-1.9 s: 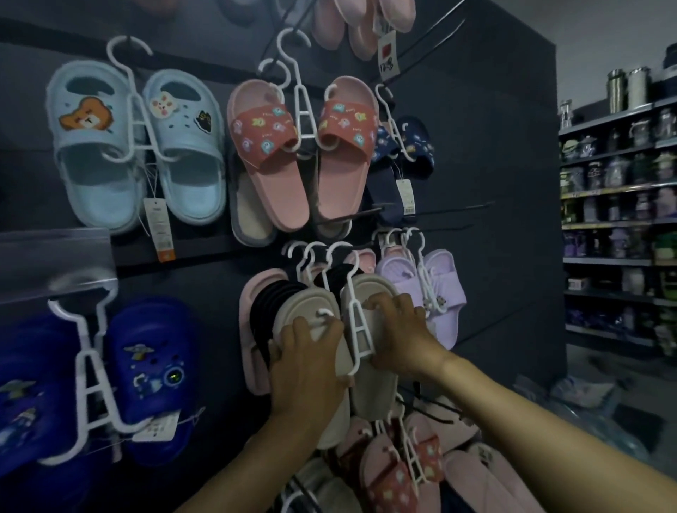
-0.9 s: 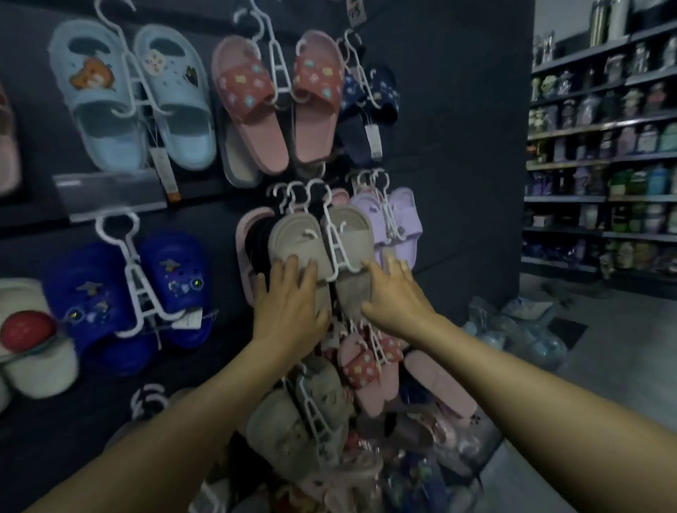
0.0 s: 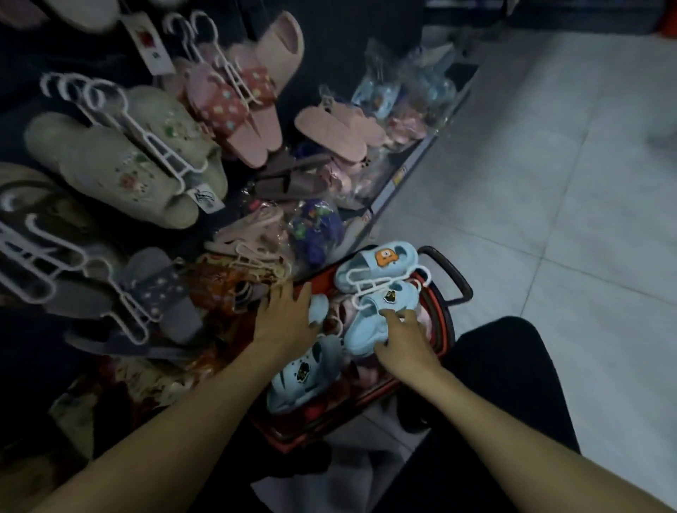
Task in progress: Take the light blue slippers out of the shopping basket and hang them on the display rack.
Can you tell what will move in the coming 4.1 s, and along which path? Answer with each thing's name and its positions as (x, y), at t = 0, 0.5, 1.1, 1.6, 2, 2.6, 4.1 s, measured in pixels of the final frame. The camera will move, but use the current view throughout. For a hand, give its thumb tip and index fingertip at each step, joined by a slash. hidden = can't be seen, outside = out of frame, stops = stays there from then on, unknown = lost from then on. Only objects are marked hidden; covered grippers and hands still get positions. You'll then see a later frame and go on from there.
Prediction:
light blue slippers on a hanger: (378, 296) (384, 283) (389, 284) (380, 284) (375, 311) (379, 313) (115, 171)
left hand: (319, 318)/(305, 276) (338, 295)/(353, 262) (363, 269)/(393, 247) (372, 273)/(380, 236) (358, 309)/(347, 284) (368, 339)/(367, 284) (121, 213)/(39, 118)
right hand: (378, 342)/(381, 310) (383, 320)/(393, 290) (384, 310)/(404, 273) (389, 302)/(412, 268) (413, 314)/(414, 283) (381, 349)/(396, 283) (164, 206)/(153, 117)

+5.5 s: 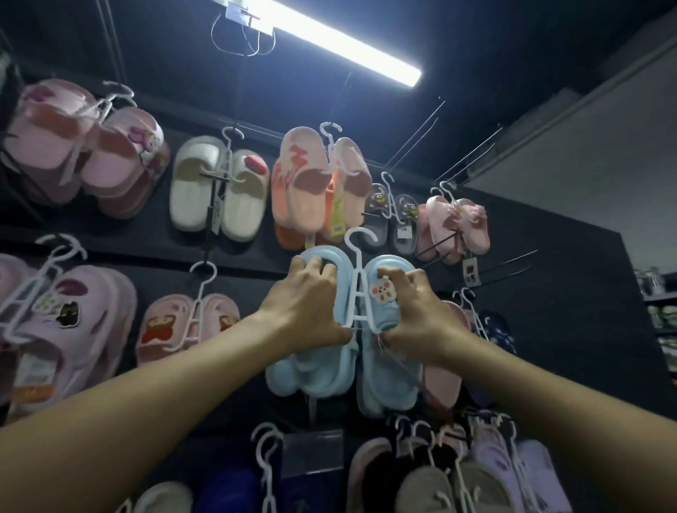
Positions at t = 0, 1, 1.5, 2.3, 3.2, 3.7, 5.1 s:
light blue slippers on a hanger: (358, 323) (321, 336) (323, 338) (325, 336) hidden hidden hidden
left hand: (357, 330)/(333, 273) (323, 346)/(316, 308) (327, 350)/(315, 320) (330, 350)/(316, 319) unknown
right hand: (380, 332)/(377, 269) (332, 353)/(342, 303) (330, 355)/(342, 307) (356, 372)/(352, 317) unknown

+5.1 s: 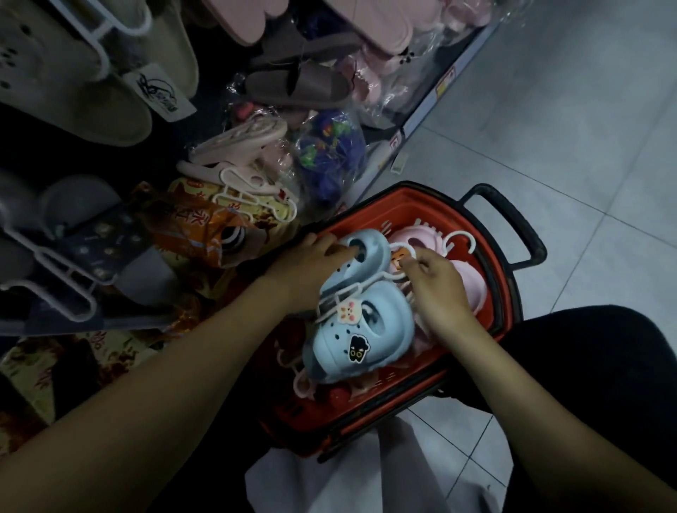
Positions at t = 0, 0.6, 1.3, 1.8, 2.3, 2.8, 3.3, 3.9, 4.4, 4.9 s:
light blue slippers on a hanger: (355, 309) (378, 312) (366, 320) (352, 328) (368, 343) (362, 391) (187, 415) hidden hidden hidden
left hand: (323, 292)/(354, 244) (332, 349)/(351, 265) (359, 346)/(341, 273) (344, 353)/(323, 283) (359, 357)/(333, 296) (352, 405)/(326, 326) (199, 415)/(134, 263) unknown
right hand: (405, 250)/(404, 271) (422, 228)/(410, 231) (380, 351)/(402, 267) (382, 339)/(368, 270) (373, 368)/(373, 286) (376, 399)/(367, 315) (251, 408)/(243, 257) unknown

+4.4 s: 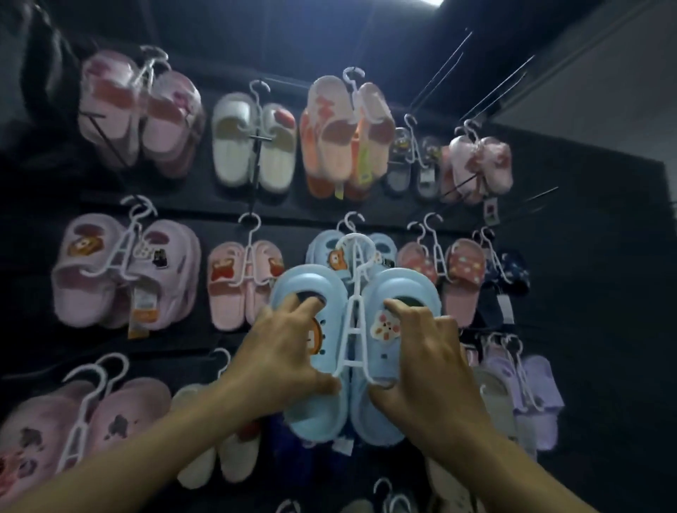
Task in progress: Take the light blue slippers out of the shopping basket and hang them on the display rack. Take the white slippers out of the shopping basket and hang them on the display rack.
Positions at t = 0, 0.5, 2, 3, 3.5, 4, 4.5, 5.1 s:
light blue slippers on a hanger: (354, 351) (380, 257) (360, 282) (369, 276) (385, 320) hidden hidden hidden
left hand: (345, 386)/(330, 299) (375, 277)/(361, 224) (364, 280)/(354, 257) (369, 284)/(359, 255) (495, 489)/(473, 434) outside outside outside
right hand: (367, 378)/(383, 296) (389, 268)/(404, 210) (379, 283)/(374, 246) (395, 292)/(405, 252) (499, 457)/(495, 418) outside outside outside

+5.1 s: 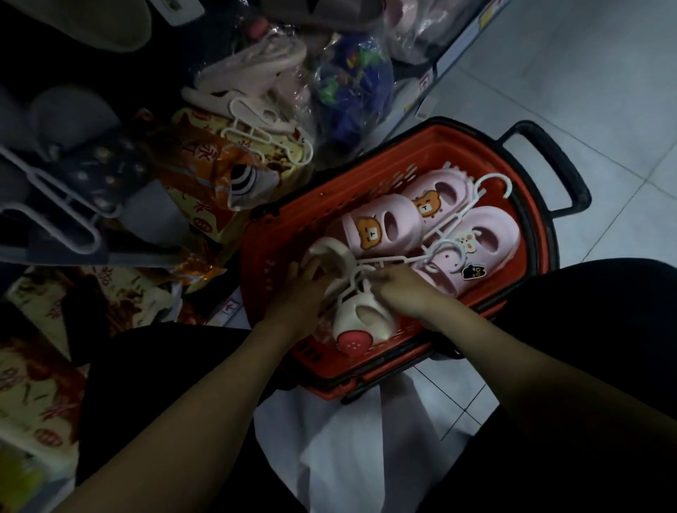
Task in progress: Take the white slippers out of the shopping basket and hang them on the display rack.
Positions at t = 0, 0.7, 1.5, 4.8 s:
white slippers with red decorations: (347, 296) (374, 281) (400, 254) hidden
left hand: (315, 298)/(339, 266) (341, 298)/(356, 253) (376, 260)/(382, 200) unknown
right hand: (374, 286)/(361, 283) (401, 229)/(406, 217) (402, 290)/(438, 225) unknown

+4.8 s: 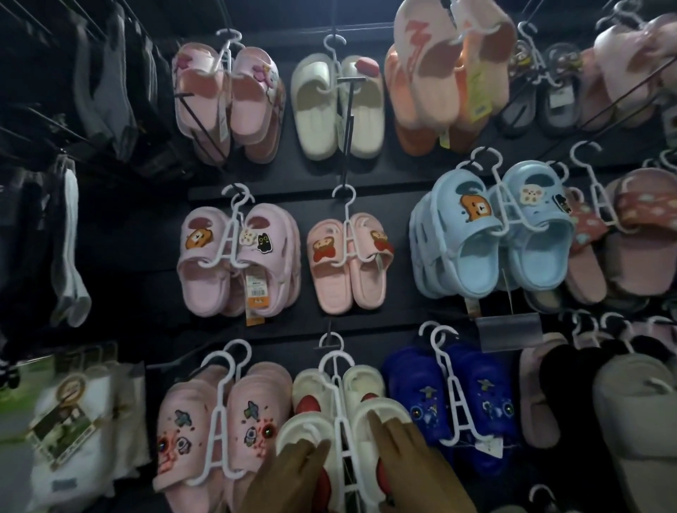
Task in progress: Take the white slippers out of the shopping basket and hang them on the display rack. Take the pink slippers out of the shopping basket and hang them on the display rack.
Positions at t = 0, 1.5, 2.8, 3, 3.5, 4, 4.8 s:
white slippers with red decorations: (344, 460) (340, 433) hidden hidden hidden hidden hidden
left hand: (315, 481)/(329, 443) (328, 489)/(320, 424) unknown
right hand: (377, 474)/(360, 395) (352, 453)/(363, 393) unknown

